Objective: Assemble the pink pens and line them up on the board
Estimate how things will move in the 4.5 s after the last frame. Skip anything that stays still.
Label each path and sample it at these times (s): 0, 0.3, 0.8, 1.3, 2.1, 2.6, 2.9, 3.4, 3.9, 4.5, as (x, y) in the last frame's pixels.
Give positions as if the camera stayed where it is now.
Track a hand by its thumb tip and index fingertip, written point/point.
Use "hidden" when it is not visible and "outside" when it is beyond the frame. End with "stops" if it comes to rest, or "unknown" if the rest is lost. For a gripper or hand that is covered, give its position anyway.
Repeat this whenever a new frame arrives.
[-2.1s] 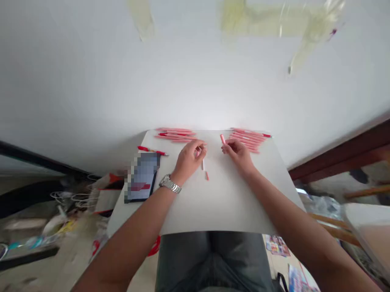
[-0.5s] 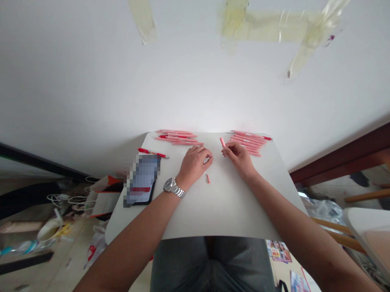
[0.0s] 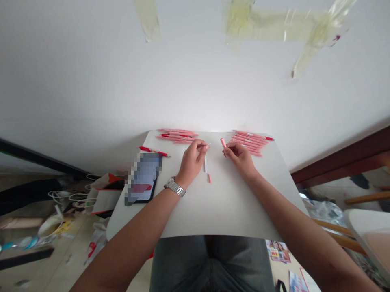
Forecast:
pink pen barrel: (224, 145) (223, 147) (220, 150) (218, 152) (218, 153) (222, 147) (226, 148) stops
left hand: (207, 147)/(207, 147) (207, 146)/(205, 146) (206, 145)/(207, 144) (208, 145)/(205, 145) (211, 149)/(211, 147) (210, 149)/(210, 147) (210, 149)/(211, 148) (210, 149)/(211, 149) (210, 152)/(212, 152) (212, 165)/(214, 164)
right hand: (225, 148)/(226, 149) (223, 151)/(224, 151) (220, 154)/(221, 153) (219, 156)/(219, 155) (219, 157)/(219, 155) (223, 151)/(223, 151) (226, 149)/(227, 150) stops

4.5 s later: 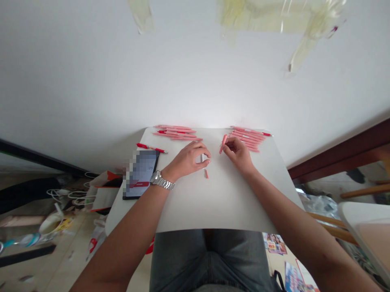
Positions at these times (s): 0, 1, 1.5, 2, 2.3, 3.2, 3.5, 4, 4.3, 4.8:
pink pen barrel: (223, 144) (223, 144) (222, 144) (222, 144) (222, 144) (222, 145) (222, 144) (220, 145) (220, 145) (217, 149)
small pink pen clicker: (206, 174) (209, 174) (210, 174) (212, 169) (213, 164) (209, 151) (209, 148) (205, 142) stops
left hand: (209, 161)/(211, 160) (206, 174)/(212, 172) (207, 175)/(209, 175) (210, 170)/(211, 171) (211, 165)/(212, 165) (208, 152)/(208, 155) (209, 151)/(211, 150) (203, 146)/(207, 142) (202, 142)/(203, 140) (203, 142)/(202, 140)
right hand: (222, 145)/(225, 146) (222, 145)/(225, 146) (222, 145)/(224, 146) (222, 145)/(224, 146) (222, 145)/(224, 146) (221, 146)/(224, 146) (221, 146)/(224, 146) (220, 148)/(222, 147) (219, 149)/(221, 148) (217, 152)/(217, 150)

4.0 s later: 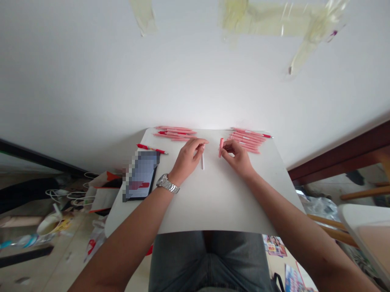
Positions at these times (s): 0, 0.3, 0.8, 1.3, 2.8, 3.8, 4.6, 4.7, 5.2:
right hand: (221, 149)/(222, 149) (220, 151)/(221, 149) (218, 153)/(217, 152) (218, 154)/(216, 153) (216, 156)/(215, 154) (219, 150)/(221, 150) (224, 148)/(226, 136) (225, 148)/(227, 137) (227, 146)/(231, 135)

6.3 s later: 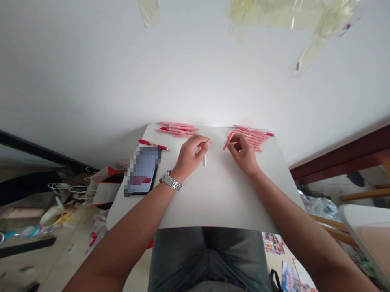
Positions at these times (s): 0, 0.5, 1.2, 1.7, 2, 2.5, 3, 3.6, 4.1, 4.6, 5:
left hand: (209, 144)/(212, 143) (209, 144)/(212, 143) (209, 144)/(212, 143) (209, 144)/(212, 144) (210, 144)/(212, 144) (210, 144)/(213, 144) (209, 144)/(213, 144) (197, 140)/(200, 139) (205, 146)/(203, 149) (206, 151)/(203, 153) (207, 155)/(204, 156)
right hand: (228, 143)/(229, 143) (227, 144)/(229, 143) (226, 145)/(228, 143) (224, 147)/(226, 147) (227, 143)/(229, 144) (226, 144)/(230, 144) (227, 142)/(231, 133) stops

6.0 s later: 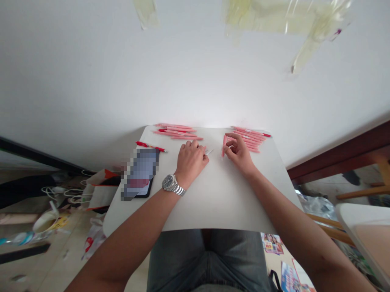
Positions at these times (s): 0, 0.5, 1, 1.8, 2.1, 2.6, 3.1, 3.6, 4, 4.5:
pink pen barrel: (224, 146) (222, 147) (220, 150) (219, 150) (219, 150) (220, 148) (221, 147) (218, 148) (218, 150) (215, 149)
white ink refill: (207, 153) (206, 151) (204, 144) (205, 144) (205, 142) (204, 140) (199, 141) (200, 138) (200, 137) (205, 140)
pink pen grip section: hidden hidden (207, 155) (211, 164) stops
left hand: (205, 153)/(204, 156) (204, 153)/(203, 156) (206, 151)/(202, 152) (204, 151)/(202, 150) (202, 148)/(205, 145) (201, 145)/(206, 147) (200, 138)/(194, 133) (200, 137)/(197, 137) (198, 136)/(196, 136) (209, 143)/(205, 144)
right hand: (224, 148)/(226, 137) (221, 150)/(223, 139) (220, 154)/(222, 143) (219, 154)/(223, 143) (219, 153)/(223, 143) (220, 151)/(225, 141) (220, 150)/(224, 137) (220, 153)/(221, 150) (220, 153)/(219, 151) (218, 152)/(215, 151)

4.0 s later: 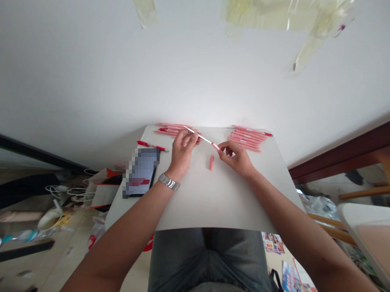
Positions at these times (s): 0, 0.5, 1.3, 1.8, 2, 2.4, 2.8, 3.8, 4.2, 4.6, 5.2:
pink pen barrel: (218, 148) (215, 147) (214, 150) (215, 151) (215, 153) (215, 159) (226, 144) (228, 144) (227, 146) stops
white ink refill: (198, 135) (204, 139) (204, 141) (206, 142) (207, 142) (211, 146) (228, 133) (232, 132) (229, 132) stops
left hand: (198, 134)/(195, 135) (208, 142)/(204, 142) (203, 138)/(208, 137) (206, 139)/(209, 137) (208, 141)/(210, 137) (212, 145)/(214, 142) (207, 140)/(210, 141) (206, 141)/(208, 141) (209, 146)/(210, 145) (213, 156)/(214, 153) (209, 156)/(208, 154)
right hand: (220, 152)/(219, 150) (218, 151)/(215, 150) (218, 153)/(214, 156) (216, 155)/(216, 154) (216, 157)/(213, 152) (215, 159)/(209, 151) (226, 144)/(225, 138) (228, 141)/(230, 141) (226, 142)/(228, 141) stops

